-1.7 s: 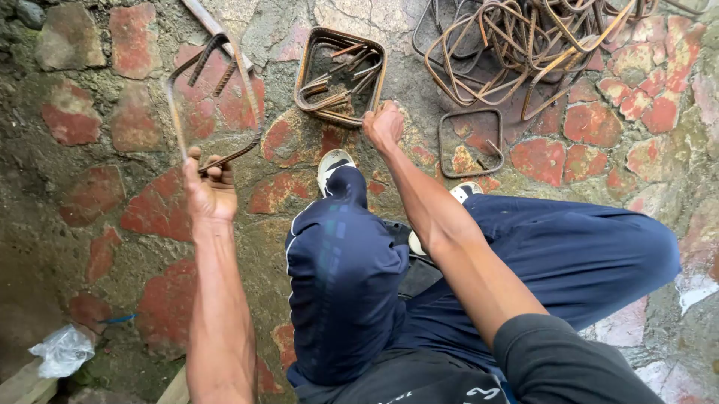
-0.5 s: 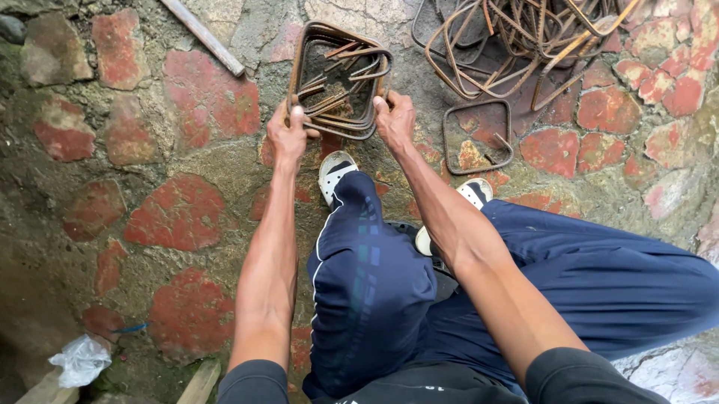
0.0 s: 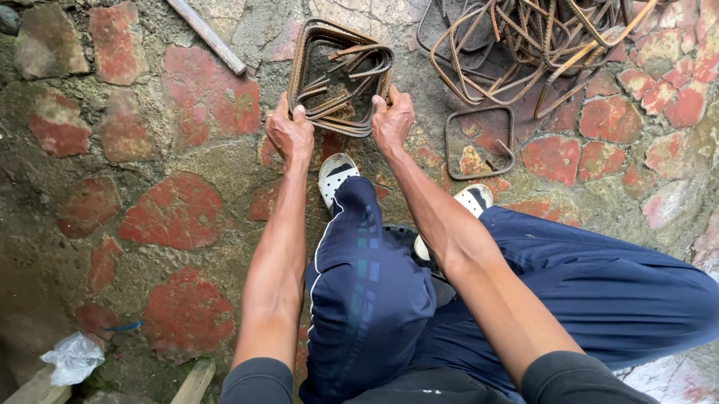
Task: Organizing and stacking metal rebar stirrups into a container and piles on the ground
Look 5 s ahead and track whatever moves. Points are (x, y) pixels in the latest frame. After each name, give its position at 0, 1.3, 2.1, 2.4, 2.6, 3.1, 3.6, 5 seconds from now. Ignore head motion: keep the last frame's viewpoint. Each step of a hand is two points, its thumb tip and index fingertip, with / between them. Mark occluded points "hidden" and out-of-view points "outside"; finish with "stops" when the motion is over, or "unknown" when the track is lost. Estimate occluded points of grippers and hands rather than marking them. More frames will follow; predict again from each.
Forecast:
square rebar stirrup: (481, 143) (481, 143) (481, 143) (493, 139) (500, 130) (510, 133) (525, 138) (489, 145)
left hand: (298, 110)/(285, 96) (291, 115)/(288, 106) (301, 135)/(300, 124) (317, 139)/(315, 130) (316, 143)/(314, 135) (254, 99)/(265, 127) (559, 342)/(601, 298) (461, 175)/(460, 127)
right hand: (374, 98)/(388, 87) (433, 152)/(446, 148) (446, 173)/(451, 166) (467, 171)/(472, 166) (509, 163)/(506, 161) (544, 154)/(541, 147) (552, 167)/(546, 167) (700, 94)/(674, 91)

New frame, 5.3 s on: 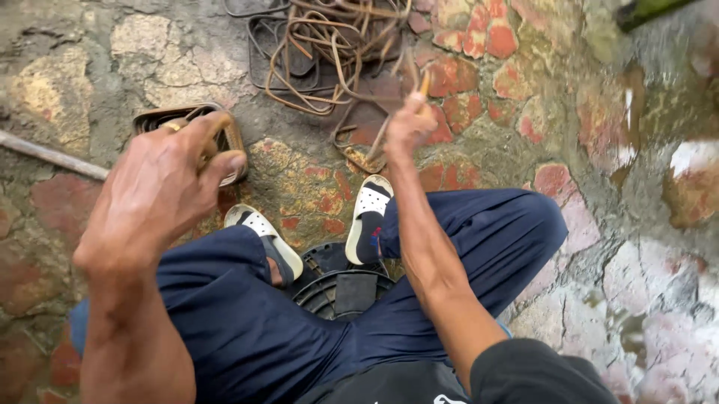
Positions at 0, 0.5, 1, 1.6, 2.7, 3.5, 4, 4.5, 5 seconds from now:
square rebar stirrup: (363, 137) (363, 137) (287, 136) (290, 147) stops
square rebar stirrup: (393, 84) (363, 101) (374, 118) (368, 113) (198, 157) (188, 136) (194, 137) hidden hidden
left hand: (237, 157)/(224, 112) (245, 167)/(229, 145) (289, 156)/(294, 167) (294, 139)/(303, 145) (135, 166)/(141, 166) (173, 186)/(166, 182) (174, 185)/(166, 182) (162, 181)/(158, 182) (148, 181)/(141, 186)
right hand: (422, 95)/(406, 103) (402, 90)/(391, 111) (417, 68)/(402, 103) (372, 84)/(369, 106) (258, 152)/(246, 129) (224, 134)/(226, 116) (231, 138)/(234, 120) (266, 147)/(273, 141) (291, 184)/(290, 172)

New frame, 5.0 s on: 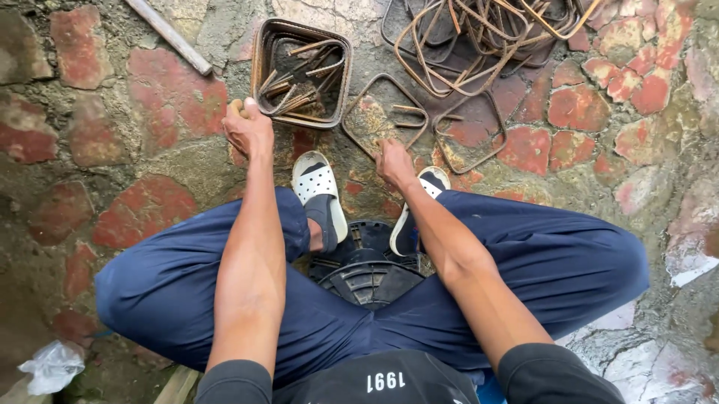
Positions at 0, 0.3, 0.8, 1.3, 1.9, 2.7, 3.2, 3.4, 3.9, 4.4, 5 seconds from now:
stack of rebar stirrups: (301, 74) (301, 74) (301, 74) (301, 74) (301, 74) (301, 74) (301, 74) (301, 74) (312, 96) (306, 95) (298, 83)
square rebar stirrup: (384, 118) (384, 118) (398, 138) (431, 160) (329, 146) (326, 113) (310, 91) (309, 88) hidden hidden hidden
left hand: (250, 102)/(241, 103) (252, 113)/(243, 109) (260, 103)/(251, 98) (355, 164)/(361, 153) (304, 148)/(325, 160) (294, 140)/(288, 133) (257, 117)/(252, 104) (253, 112)/(248, 97) (275, 98)/(259, 109) (272, 90)/(266, 87) (269, 71)/(265, 75)
right hand: (374, 157)/(377, 144) (380, 174)/(382, 165) (404, 175)/(402, 176) (452, 188)/(446, 186) (425, 154)/(394, 169) (374, 100)/(372, 90) (365, 83)/(368, 65) (364, 83)/(366, 65) (393, 101)/(369, 102) (372, 73)/(346, 82) (366, 69)/(350, 81)

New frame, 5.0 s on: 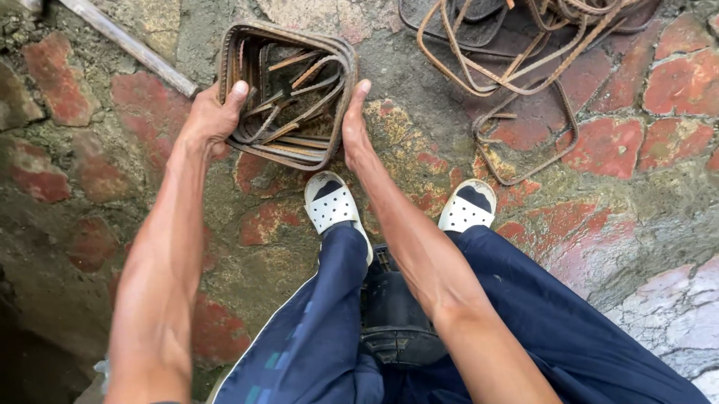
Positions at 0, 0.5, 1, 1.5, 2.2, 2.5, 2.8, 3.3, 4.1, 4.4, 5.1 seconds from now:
stack of rebar stirrups: (288, 95) (287, 89) (287, 94) (290, 92) (284, 100) (287, 103) (295, 112) stops
square rebar stirrup: hidden hidden hidden hidden hidden hidden (499, 39) (549, 28) (657, 335) (507, 283) (286, 119)
left hand: (248, 87)/(247, 90) (241, 99)/(218, 87) (227, 88)/(217, 71) (228, 81)/(222, 71) (240, 97)/(221, 82) (240, 100)/(210, 86) (154, 211)/(131, 181) (124, 397)/(109, 337) (444, 314)/(444, 280) (403, 291)/(411, 278) (229, 155)/(234, 149)
right hand: (369, 74)/(355, 80) (374, 82)/(364, 77) (326, 96)/(356, 67) (332, 93)/(361, 64) (324, 100)/(355, 74) (386, 76)/(419, 48) (452, 106)/(482, 50) (543, 88)/(522, 75) outside (657, 327)/(603, 305) (345, 137)/(353, 113)

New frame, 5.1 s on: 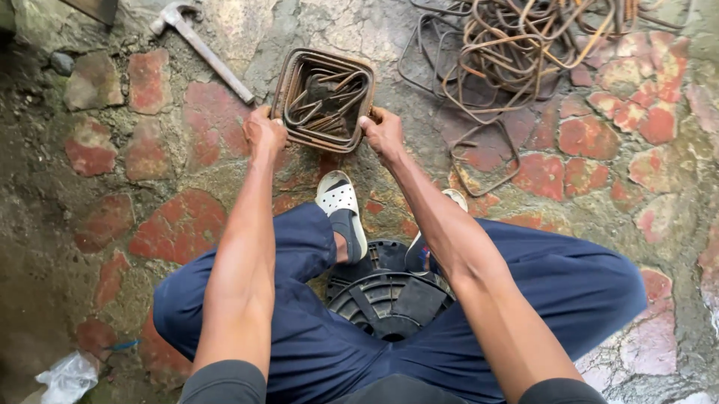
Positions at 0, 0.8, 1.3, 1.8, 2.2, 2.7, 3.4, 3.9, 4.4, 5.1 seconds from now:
square rebar stirrup: (324, 99) (322, 85) (346, 136) (325, 97) (325, 103) (323, 102) hidden hidden hidden hidden
square rebar stirrup: hidden hidden hidden hidden hidden hidden hidden (510, 93) (552, 106) (588, 155)
left hand: (277, 121)/(281, 118) (241, 84)/(269, 86) (298, 103)/(302, 86) (277, 117)/(278, 111) (279, 126)/(280, 121) (276, 124)/(276, 125) (290, 110)/(283, 108) (284, 100)/(271, 95) (279, 68)/(271, 65) (381, 67)/(368, 63)
right hand: (360, 118)/(366, 106) (425, 75)/(381, 58) (364, 63)/(337, 61) (370, 99)/(369, 76) (373, 95)/(370, 83) (365, 91)/(373, 69) (437, 110)/(449, 94) (459, 100)/(474, 91) (576, 131)/(576, 117) (593, 186)/(604, 177)

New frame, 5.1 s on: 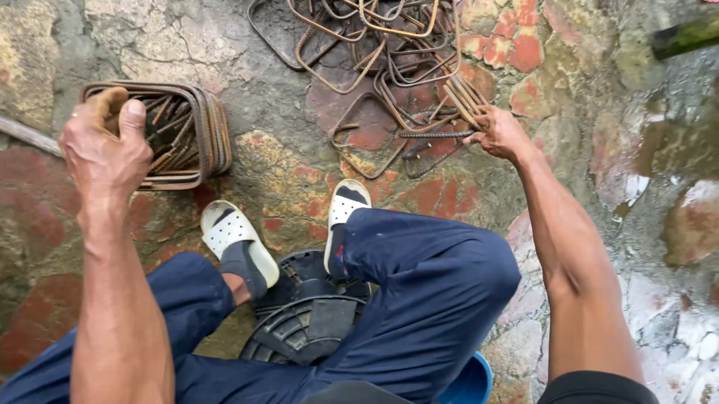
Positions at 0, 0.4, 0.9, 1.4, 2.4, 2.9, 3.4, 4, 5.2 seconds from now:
square rebar stirrup: (447, 110) (567, 92) (494, 103) (356, 140) (366, 115) (195, 179) (151, 173) (215, 125) (300, 140)
square rebar stirrup: hidden hidden hidden hidden hidden hidden (382, 135) (366, 68) (404, 123)
left hand: (136, 101)/(127, 96) (214, 127)/(208, 114) (436, 132)/(441, 120) (355, 114)/(377, 116) (346, 144)/(358, 138) (159, 202)/(178, 202) (87, 204)/(127, 193) (163, 144)/(197, 147) (269, 148)/(280, 147)
right hand: (460, 141)/(468, 128) (610, 62)/(606, 62) (516, 74)/(513, 84) (357, 120)/(357, 144) (394, 50)/(360, 75) (345, 100)/(355, 90) (347, 164)/(346, 133) (389, 105)/(398, 98) (420, 126)/(420, 101)

